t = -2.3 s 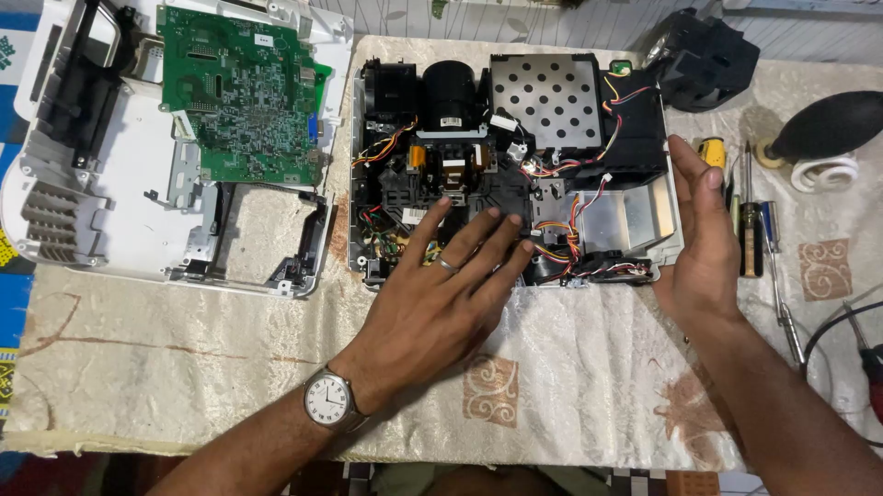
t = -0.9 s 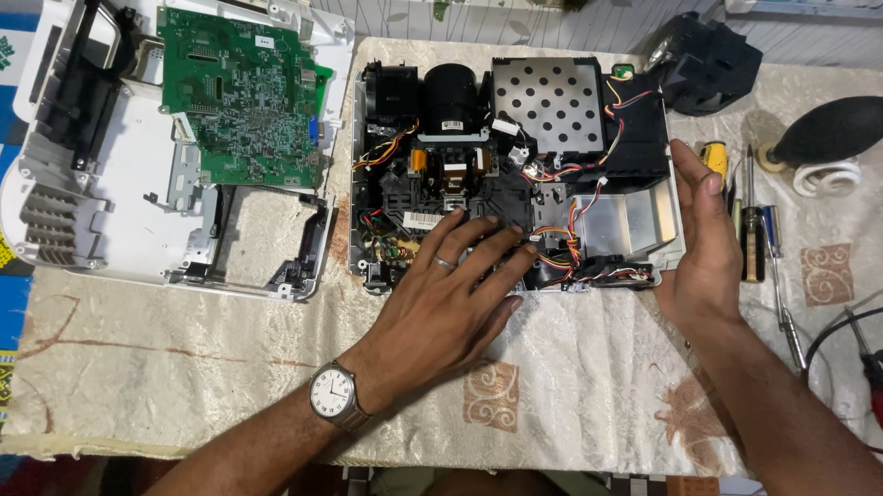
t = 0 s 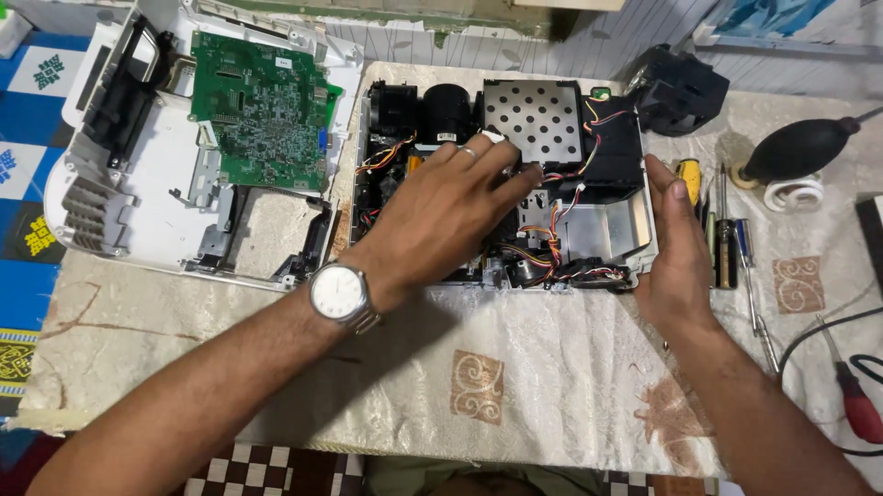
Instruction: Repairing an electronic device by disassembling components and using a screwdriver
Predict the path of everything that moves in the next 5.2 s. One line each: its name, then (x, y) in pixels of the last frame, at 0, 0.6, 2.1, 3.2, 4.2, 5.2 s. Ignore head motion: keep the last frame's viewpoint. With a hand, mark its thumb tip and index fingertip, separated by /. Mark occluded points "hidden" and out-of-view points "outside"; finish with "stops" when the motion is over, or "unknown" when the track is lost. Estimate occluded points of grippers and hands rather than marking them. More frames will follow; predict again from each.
large green circuit board: (262, 112) (262, 112) (262, 112) (262, 112) (259, 111) (235, 64)
left hand: (488, 198)/(533, 169) (513, 154)/(505, 169) (532, 137)/(527, 130) (209, 123)/(236, 112) (215, 109)/(193, 113) (150, 40)/(144, 42)

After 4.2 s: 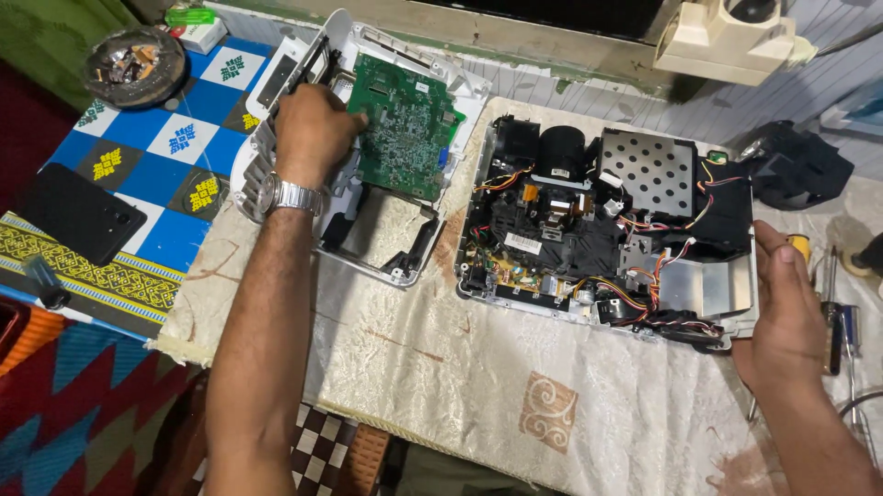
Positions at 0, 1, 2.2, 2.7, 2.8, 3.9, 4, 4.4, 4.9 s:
large green circuit board: (400, 127) (402, 87) (599, 189) (597, 220) (598, 217) (624, 137) (608, 149) (627, 136) (638, 171)
left hand: (370, 120)/(352, 120) (350, 61)/(346, 62) (393, 132)/(400, 100) (553, 157)/(546, 133) (574, 160)/(566, 157) (561, 160)/(549, 140) (558, 159)/(552, 159) (579, 193)/(505, 213) (601, 235)/(596, 239)
right hand: (786, 253)/(759, 225) (787, 251)/(759, 224) (631, 236)/(655, 190) (645, 260)/(648, 210) (646, 282)/(648, 210) (686, 186)/(689, 136) (699, 188)/(713, 134) (707, 168)/(733, 134) (712, 157)/(735, 156)

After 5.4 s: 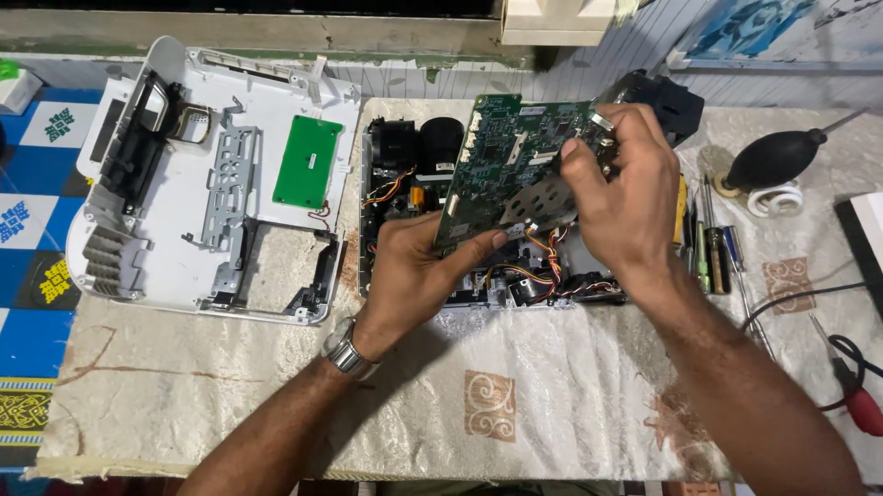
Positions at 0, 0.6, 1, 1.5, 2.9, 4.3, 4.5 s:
large green circuit board: (519, 168) (514, 163) (507, 158) (500, 146) (516, 164) (521, 163) (524, 167)
left hand: (496, 239)/(492, 237) (490, 235)/(489, 223) (488, 229)/(484, 216) (476, 220)/(475, 207) (491, 233)/(492, 219) (490, 233)/(484, 239) (492, 234)/(491, 234)
right hand: (571, 145)/(593, 139) (572, 146)/(580, 128) (559, 134)/(577, 134) (561, 141)/(620, 83) (539, 149)/(556, 142) (548, 160)/(612, 102) (556, 157)/(620, 100)

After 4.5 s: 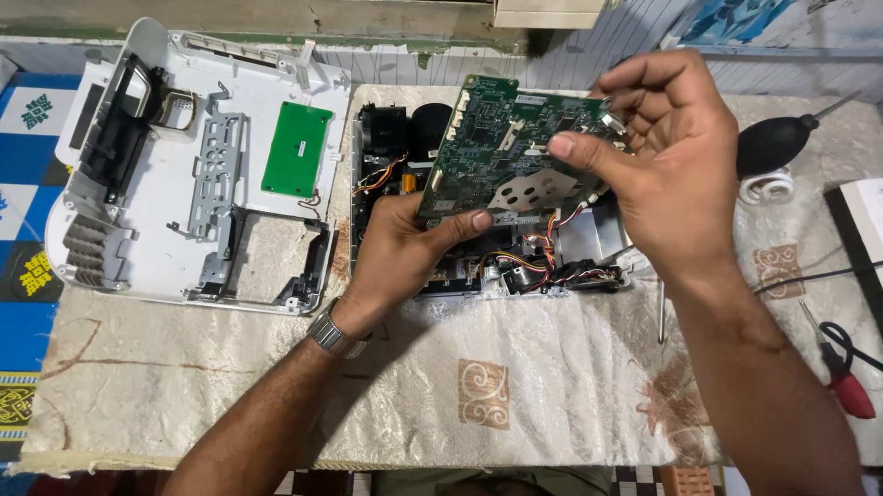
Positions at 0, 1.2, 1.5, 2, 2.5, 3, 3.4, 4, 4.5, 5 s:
large green circuit board: (517, 150) (484, 127) (519, 178) (497, 156) (507, 153) (503, 153) (506, 157) (502, 156) (513, 141) (520, 122)
perforated metal port bracket: (215, 171) (215, 171) (215, 171) (215, 171) (215, 171) (215, 171) (215, 171) (215, 171) (215, 171) (225, 139)
left hand: (486, 220)/(484, 220) (462, 205)/(455, 175) (405, 156)/(435, 162) (429, 181)/(432, 139) (459, 203)/(454, 152) (456, 202)/(450, 150) (458, 202)/(455, 151) (446, 193)/(446, 149) (408, 176)/(415, 132) (243, 155)/(199, 125)
right hand: (550, 139)/(615, 79) (559, 115)/(587, 73) (577, 112)/(569, 72) (521, 152)/(532, 146) (471, 180)/(484, 179) (482, 178)/(484, 177) (474, 187)/(477, 177) (545, 114)/(549, 108) (604, 96)/(603, 87) (608, 88)/(618, 85)

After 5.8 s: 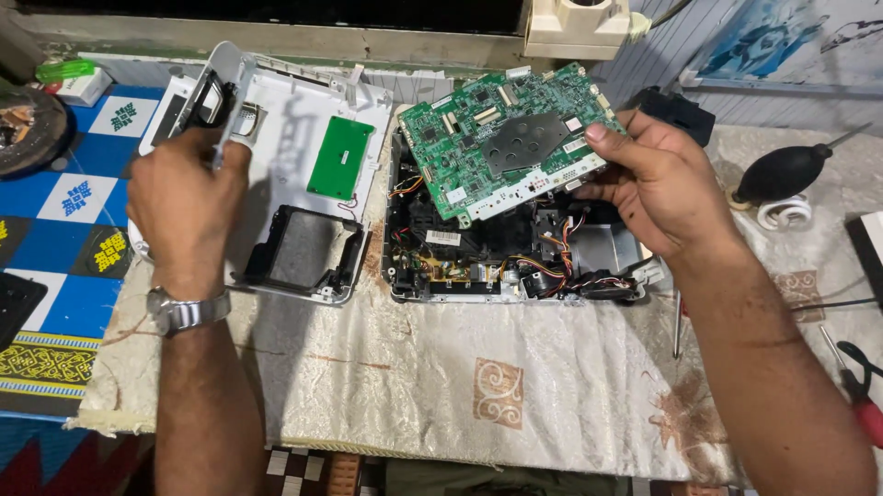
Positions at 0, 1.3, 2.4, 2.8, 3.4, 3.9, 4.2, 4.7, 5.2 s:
large green circuit board: (510, 142) (521, 122) (485, 112) (483, 111) (478, 101) (462, 100) (461, 104) stops
perforated metal port bracket: (230, 113) (488, 101) (492, 187) (489, 183) (487, 176) (466, 165) stops
left hand: (233, 141)/(220, 133) (439, 143)/(450, 141) (495, 205)/(481, 194) (476, 191)/(476, 190) (466, 188)/(475, 188) (445, 177)/(455, 171) (442, 178)/(449, 173) stops
right hand: (593, 131)/(596, 128) (599, 132)/(596, 120) (551, 153)/(556, 138) (544, 153)/(557, 135) (572, 145)/(572, 135) (547, 157)/(535, 153) (543, 162)/(526, 156) (542, 164)/(527, 160) (534, 168)/(521, 164)

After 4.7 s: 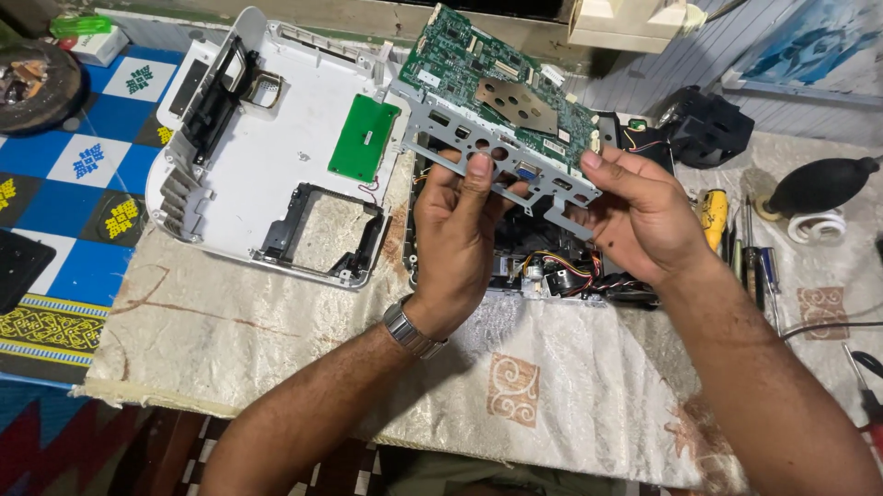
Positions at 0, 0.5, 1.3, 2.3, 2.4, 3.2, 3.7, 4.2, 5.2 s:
large green circuit board: (499, 94) (500, 93) (500, 92) (502, 93) (501, 93) (504, 87) (512, 81) (526, 77) (541, 78)
left hand: (476, 163)/(479, 164) (477, 160)/(481, 159) (481, 158)/(453, 141) (478, 166)/(455, 149) (478, 163)/(457, 148) (473, 160)/(458, 144) (482, 159)/(470, 128) (481, 160)/(472, 147) (500, 173)/(495, 162)
right hand: (583, 156)/(565, 151) (575, 159)/(559, 155) (576, 164)/(574, 170) (579, 162)/(575, 168) (579, 165)/(574, 172) (583, 158)/(562, 154) (586, 162)/(561, 150) (591, 159)/(575, 146) (616, 149)/(619, 156)

